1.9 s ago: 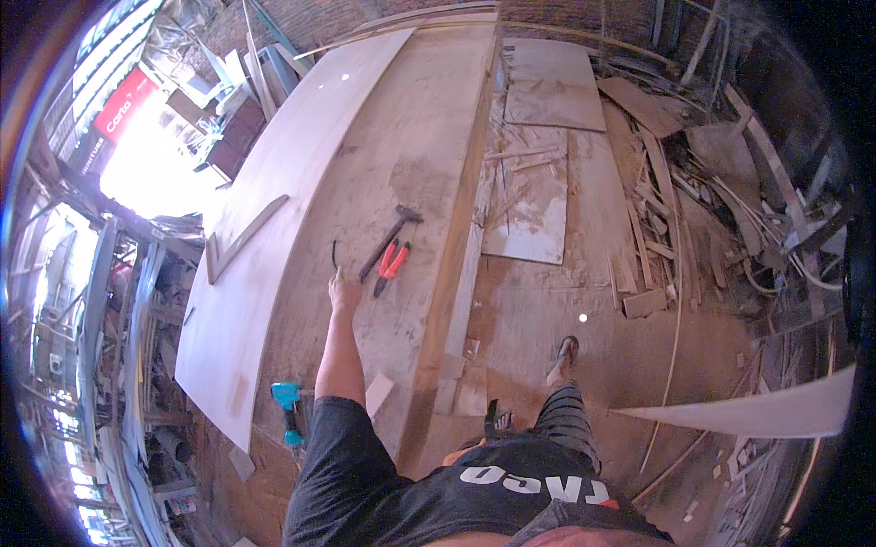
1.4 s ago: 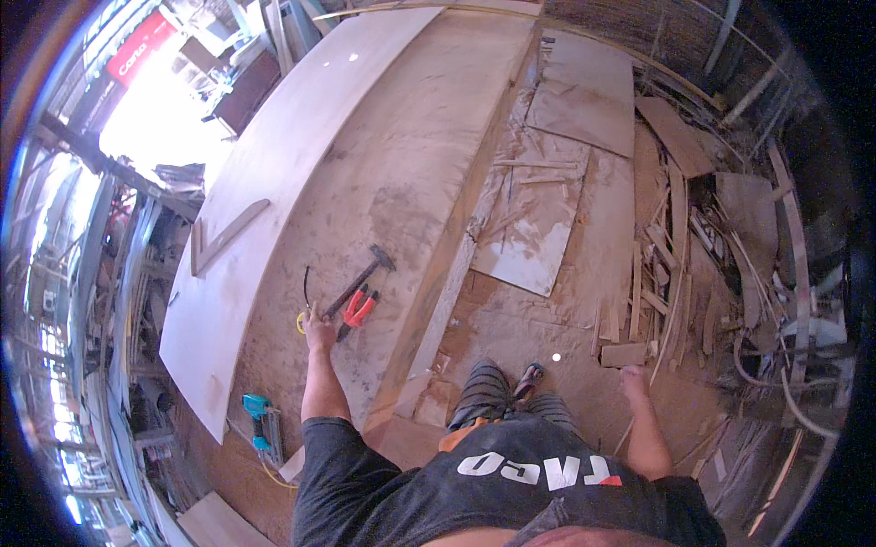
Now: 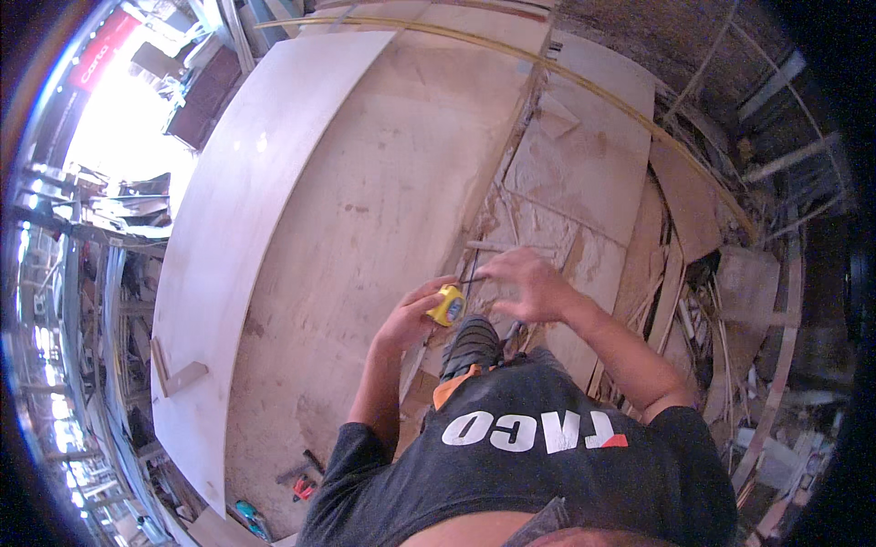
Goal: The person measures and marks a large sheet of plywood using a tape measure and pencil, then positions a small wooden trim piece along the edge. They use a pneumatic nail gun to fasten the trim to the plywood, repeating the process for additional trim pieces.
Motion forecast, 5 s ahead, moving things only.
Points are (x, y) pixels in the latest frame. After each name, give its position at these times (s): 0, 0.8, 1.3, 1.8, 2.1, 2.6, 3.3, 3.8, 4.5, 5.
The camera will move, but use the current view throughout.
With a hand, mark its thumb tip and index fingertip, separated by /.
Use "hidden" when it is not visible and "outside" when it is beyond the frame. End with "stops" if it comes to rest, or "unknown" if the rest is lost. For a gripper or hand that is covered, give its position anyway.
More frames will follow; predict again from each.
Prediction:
yellow tape measure: (446, 305) (518, 147) (519, 108) (513, 109) (513, 116) (480, 97) (432, 275) (363, 423) outside outside
left hand: (437, 295)/(450, 283) (508, 140)/(507, 143) (511, 108)/(510, 118) (495, 116)/(501, 124) (437, 149)/(441, 153) (460, 177)/(464, 186) (583, 337)/(588, 336) (536, 445)/(539, 441) (490, 535)/(497, 530) outside
right hand: (499, 306)/(487, 272) (516, 152)/(506, 143) (523, 114)/(508, 103) (513, 109)/(502, 112) (510, 123)/(499, 126) (480, 102)/(478, 110) (437, 282)/(435, 283) (370, 438)/(360, 433) outside outside

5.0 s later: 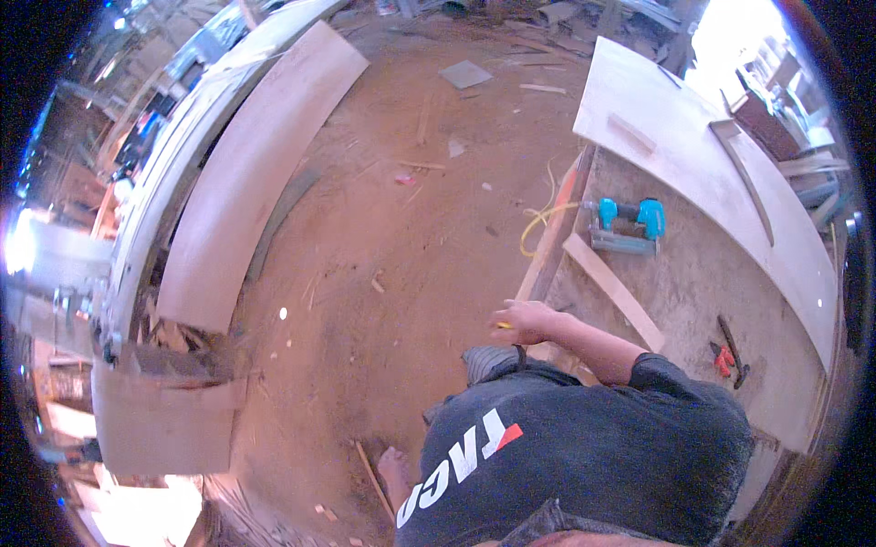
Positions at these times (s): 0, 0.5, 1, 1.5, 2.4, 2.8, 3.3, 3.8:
yellow tape measure: (505, 325) (467, 252) hidden hidden hidden hidden (651, 54) (665, 93)
black pencil: hidden (667, 75) (667, 75) (667, 75) (667, 75) (667, 75) (667, 75) (664, 97)
left hand: (401, 446)/(405, 448) (342, 324)/(342, 328) (320, 192)/(319, 198) (367, 139)/(364, 144) (484, 54)/(480, 57) (477, 54)/(473, 56) (541, 39)/(537, 39) (620, 63)/(617, 64)
right hand: (494, 340)/(492, 331) (459, 255)/(460, 254) (497, 223)/(501, 227) (493, 121)/(494, 128) (572, 48)/(575, 52) (566, 43)/(570, 50) (651, 59)/(656, 66) (665, 98)/(661, 104)

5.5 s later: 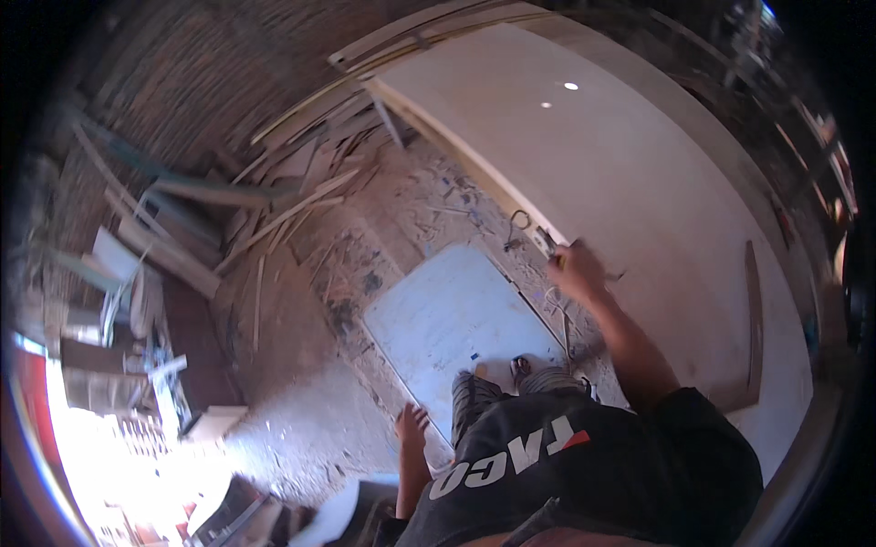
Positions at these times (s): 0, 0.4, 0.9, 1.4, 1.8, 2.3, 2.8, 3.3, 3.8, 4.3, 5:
black pencil: hidden (626, 226) (752, 360) (732, 413) (771, 307) (513, 135) (421, 117) (426, 102) (438, 89) stops
large wooden L-shaped square: (754, 342) (754, 342) (754, 342) (753, 348) (781, 244) (507, 97) (425, 76) (426, 75) (432, 74) stops
left hand: (417, 399)/(423, 399) (395, 352)/(395, 353) (425, 274)/(424, 278) (452, 320)/(450, 323) (433, 302)/(429, 306) (376, 279)/(375, 284) (391, 145)/(396, 154) (419, 99)/(424, 112) (422, 93)/(419, 104) stops
right hand: (548, 278)/(551, 277) (620, 236)/(628, 234) (725, 340)/(732, 344) (727, 403)/(726, 417) (756, 283)/(769, 299) (518, 145)/(518, 121) (428, 121)/(426, 107) (425, 112)/(429, 99) (428, 109)/(443, 88) stops

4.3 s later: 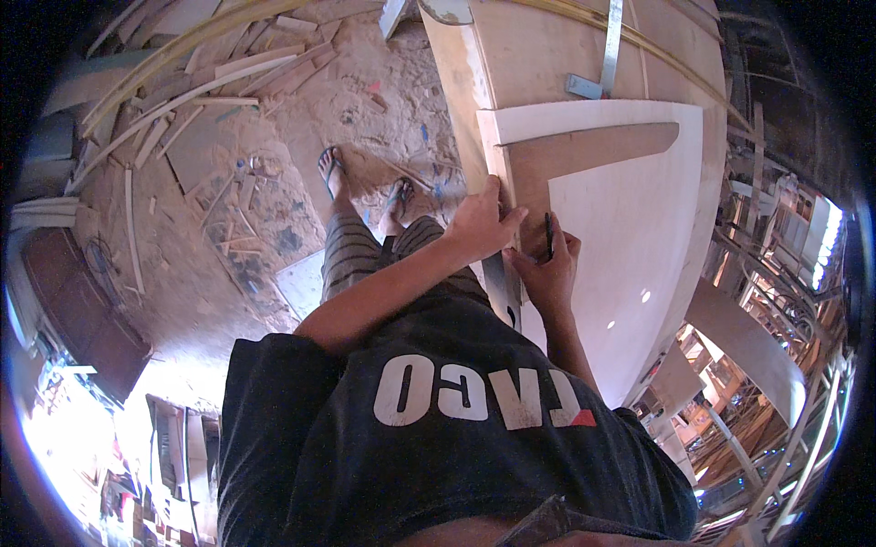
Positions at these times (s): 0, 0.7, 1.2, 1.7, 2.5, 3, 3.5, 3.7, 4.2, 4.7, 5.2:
black pencil: (549, 234) (547, 231) (548, 232) (537, 230) (693, 134) (681, 111) (668, 106) (634, 107) (510, 115) (587, 273) (756, 363)
large wooden L-shaped square: (564, 153) (566, 152) (562, 153) (563, 152) (576, 147) (570, 145) (567, 146) (563, 148) (574, 134) (625, 195) (723, 256)
left hand: (524, 212)/(495, 193) (522, 214)/(493, 191) (523, 214)/(493, 190) (520, 212)/(482, 184) (506, 203)/(474, 169) (503, 203)/(470, 169) (514, 204)/(478, 171) (515, 204)/(477, 177) (494, 198)/(467, 168) (555, 272)/(546, 259) (601, 143)/(597, 101)
right hand: (505, 256)/(554, 216) (511, 252)/(553, 215) (511, 251)/(553, 214) (501, 250)/(545, 215) (690, 127)/(686, 131) (674, 107)/(678, 108) (663, 101)/(662, 106) (627, 103)/(626, 113) (505, 128)/(504, 119) (557, 275)/(579, 264) (758, 346)/(764, 340)

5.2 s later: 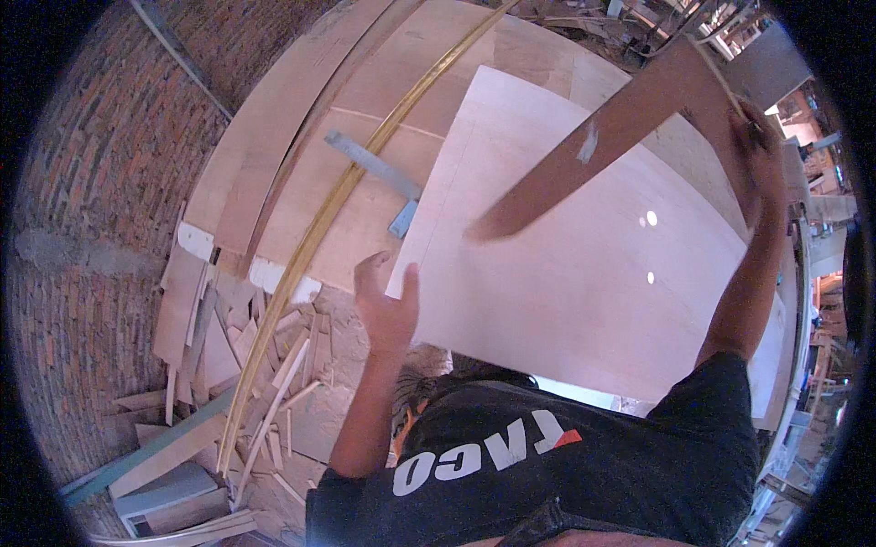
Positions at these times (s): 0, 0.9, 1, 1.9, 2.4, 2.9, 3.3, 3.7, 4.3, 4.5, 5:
black pencil: (754, 130) (549, 97) (550, 97) (549, 70) (496, 81) (553, 96) (584, 108) (659, 224) (627, 320) (606, 336) (623, 350)
large wooden L-shaped square: (630, 116) (489, 125) (490, 125) (498, 131) (486, 130) (491, 122) (501, 134) (564, 185) (560, 231) stops
left hand: (422, 269)/(391, 254) (454, 253)/(449, 223) (452, 253)/(450, 224) unknown
right hand: (735, 118)/(731, 102) (535, 87)/(536, 84) (534, 86)/(536, 83) (522, 71)/(525, 66) (478, 86)/(494, 89) (531, 89)/(541, 83) (583, 104)/(580, 99) (652, 219)/(655, 215) (645, 335)/(648, 324) (653, 343)/(664, 330) (697, 367)/(701, 363)

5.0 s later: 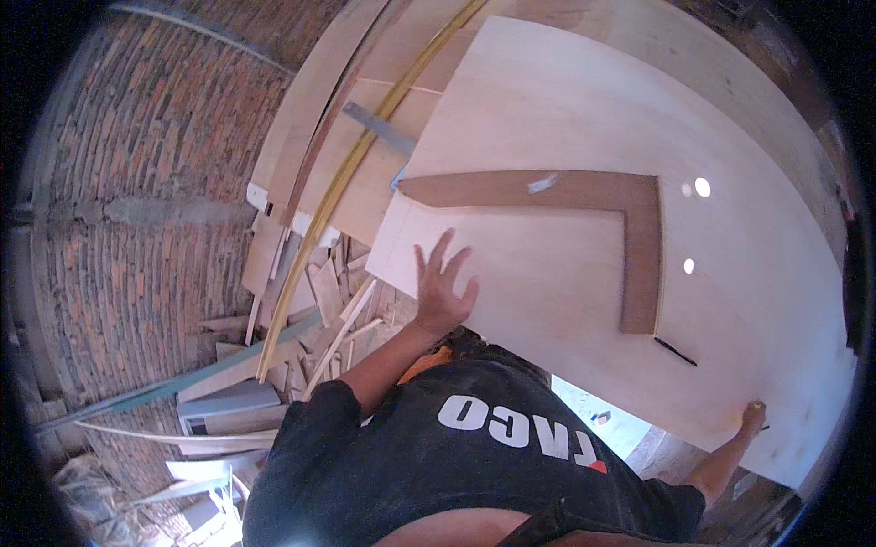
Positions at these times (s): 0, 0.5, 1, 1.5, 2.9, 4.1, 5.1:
yellow tape measure: (756, 408) (472, 301) (317, 232) (314, 218) (334, 230) (328, 235) (328, 236)
left hand: (469, 280)/(465, 250) (484, 288)/(493, 256) (359, 255)/(368, 242) (352, 232)/(351, 224) (370, 240)/(367, 235) (365, 246)/(363, 243) (366, 246)/(366, 244)
right hand: (746, 402)/(753, 399) (524, 297)/(521, 288) (374, 244)/(379, 251) (386, 256)/(397, 261) (475, 267)/(478, 268) stops

